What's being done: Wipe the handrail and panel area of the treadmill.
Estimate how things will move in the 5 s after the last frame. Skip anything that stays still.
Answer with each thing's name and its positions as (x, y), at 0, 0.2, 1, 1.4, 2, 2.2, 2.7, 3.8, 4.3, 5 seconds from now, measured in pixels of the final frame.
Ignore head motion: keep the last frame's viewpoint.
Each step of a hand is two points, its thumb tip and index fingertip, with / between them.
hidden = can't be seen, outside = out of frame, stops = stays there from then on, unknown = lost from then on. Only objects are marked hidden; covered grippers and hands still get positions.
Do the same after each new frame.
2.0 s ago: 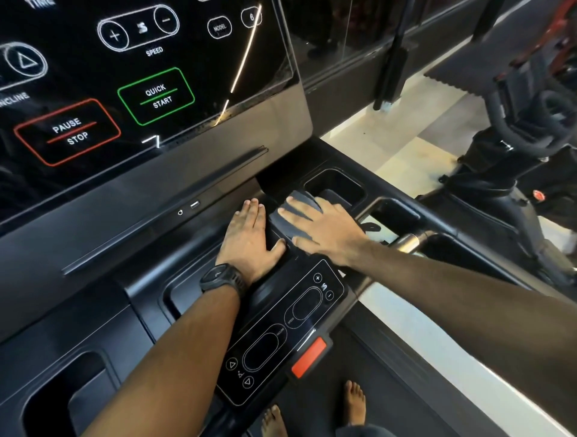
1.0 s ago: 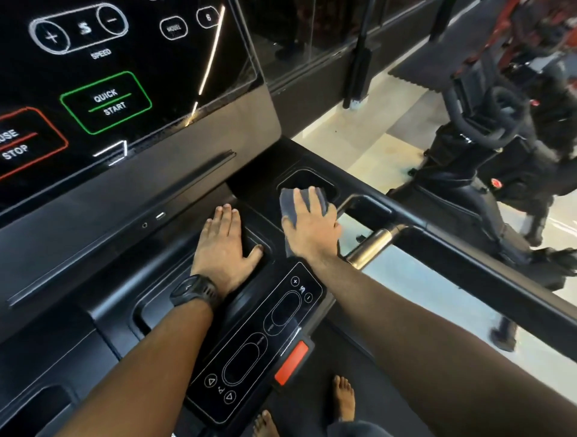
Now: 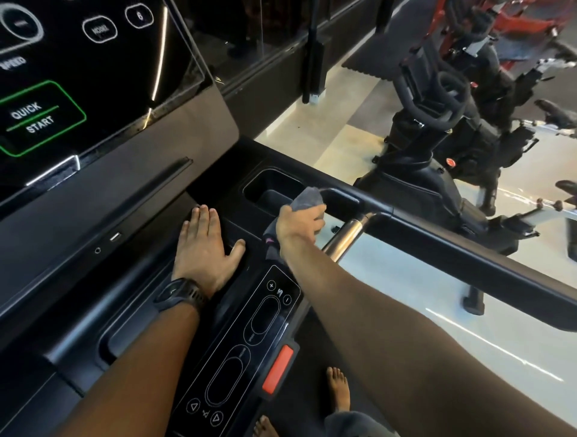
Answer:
grey cloth with pink trim: (293, 214) (293, 218) (301, 212) (301, 219) (308, 216) (299, 222) (288, 220) (304, 220) (293, 212) (309, 195)
right hand: (285, 210)/(323, 211) (293, 203)/(328, 205) (316, 191)/(339, 200) (304, 199)/(323, 203) (323, 190)/(330, 203) (304, 199)/(320, 200) (286, 207)/(322, 202) (321, 193)/(336, 203) (290, 203)/(320, 191) (289, 191)/(310, 168)

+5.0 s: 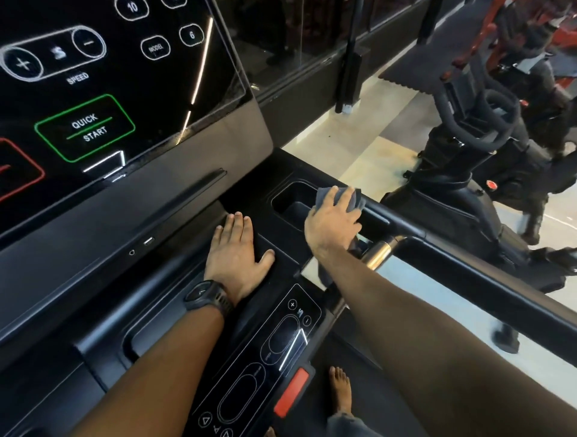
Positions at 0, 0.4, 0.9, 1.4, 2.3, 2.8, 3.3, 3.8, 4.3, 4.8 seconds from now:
grey cloth with pink trim: (337, 212) (344, 188) (323, 173) (321, 171) (291, 173) (297, 154) (296, 152) (289, 150) (285, 149) (296, 150)
left hand: (271, 244)/(245, 210) (282, 229)/(257, 197) (284, 229)/(258, 200) (282, 229)/(257, 200) (277, 231)/(256, 206) (277, 231)/(258, 204) (284, 228)/(263, 198) stops
right hand: (317, 206)/(340, 184) (324, 185)/(338, 168) (304, 174)/(306, 158) (297, 175)/(299, 156) (269, 195)/(248, 182) (277, 166)/(268, 147) (261, 166)/(246, 153) (245, 168)/(230, 155) (244, 149)/(238, 132) (265, 156)/(256, 139)

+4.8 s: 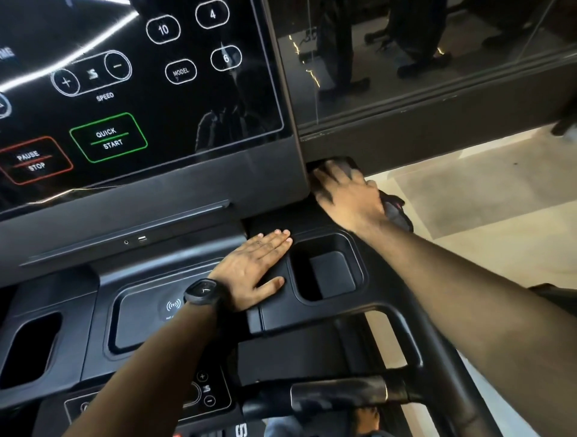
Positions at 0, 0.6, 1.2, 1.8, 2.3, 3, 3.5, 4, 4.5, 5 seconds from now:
grey cloth with pink trim: (371, 195) (354, 217) (374, 207) (384, 210) (373, 204) (369, 180) (356, 175) (362, 195) (383, 210) (380, 216)
left hand: (283, 277)/(289, 236) (280, 277)/(285, 242) (283, 280)/(289, 240) (298, 277)/(302, 236) (316, 268)/(317, 226) (314, 264)/(319, 225) stops
right hand: (328, 189)/(332, 164) (309, 224)/(300, 198) (323, 202)/(327, 177) (351, 201)/(366, 178) (343, 201)/(348, 172) (333, 174)/(340, 150) (347, 159)/(356, 148) (354, 180)/(367, 170) (359, 192)/(378, 182) (363, 198)/(383, 185)

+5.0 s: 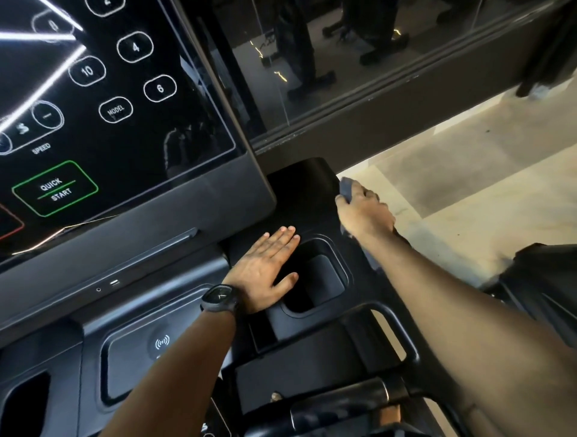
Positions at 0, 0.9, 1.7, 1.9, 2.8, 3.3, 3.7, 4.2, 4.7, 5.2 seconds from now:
grey cloth with pink trim: (357, 212) (350, 213) (340, 177) (325, 173) (359, 216) (371, 229) (372, 244) (378, 260) (384, 281) (394, 268)
right hand: (337, 197)/(355, 180) (306, 207)/(311, 178) (305, 171)/(313, 149) (313, 169)/(319, 150) (335, 196)/(359, 193) (344, 215)/(362, 203) (362, 211)/(367, 211) (361, 223)/(377, 227) (368, 234)/(394, 242) (352, 245)/(374, 216)

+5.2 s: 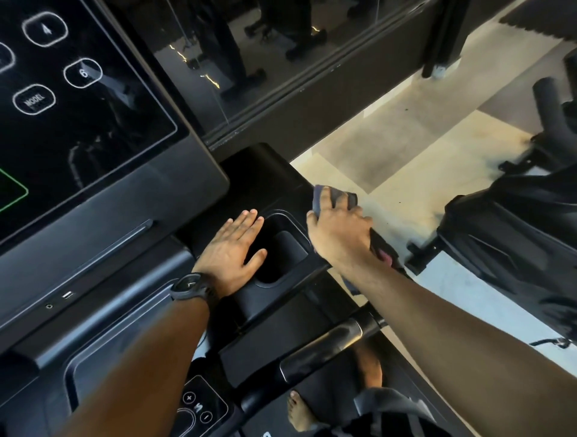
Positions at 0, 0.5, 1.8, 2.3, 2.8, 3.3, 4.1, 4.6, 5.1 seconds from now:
grey cloth with pink trim: (347, 225) (319, 201) (321, 233) (292, 243) (307, 224) (318, 212) (269, 286) (285, 254) (274, 212)
left hand: (263, 250)/(260, 215) (264, 249)/(259, 214) (252, 257)/(251, 221) (237, 266)/(235, 230) (233, 267)/(234, 227) (235, 265)/(235, 228) (216, 266)/(218, 230) (218, 265)/(222, 231) (221, 262)/(223, 228)
right hand: (307, 212)/(322, 184) (284, 205)/(287, 175) (282, 259)/(293, 215) (271, 281)/(264, 243) (313, 247)/(287, 249) (301, 244)/(294, 241) (246, 270)/(253, 247) (293, 264)/(277, 264) (279, 251)/(268, 259)

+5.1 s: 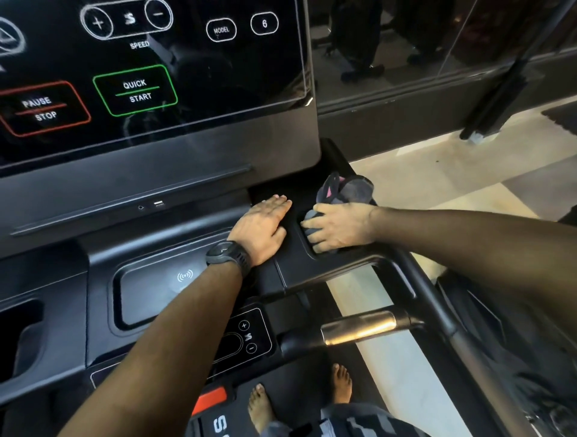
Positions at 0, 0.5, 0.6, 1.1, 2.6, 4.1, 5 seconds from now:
grey cloth with pink trim: (335, 200) (368, 209) (359, 219) (321, 260) (332, 200) (338, 272) (353, 199)
right hand: (330, 235)/(314, 240) (346, 237)/(336, 231) (344, 243)/(336, 241) (309, 221)/(309, 220) (343, 219)/(314, 234) (326, 251)/(313, 249) (352, 226)/(322, 228)

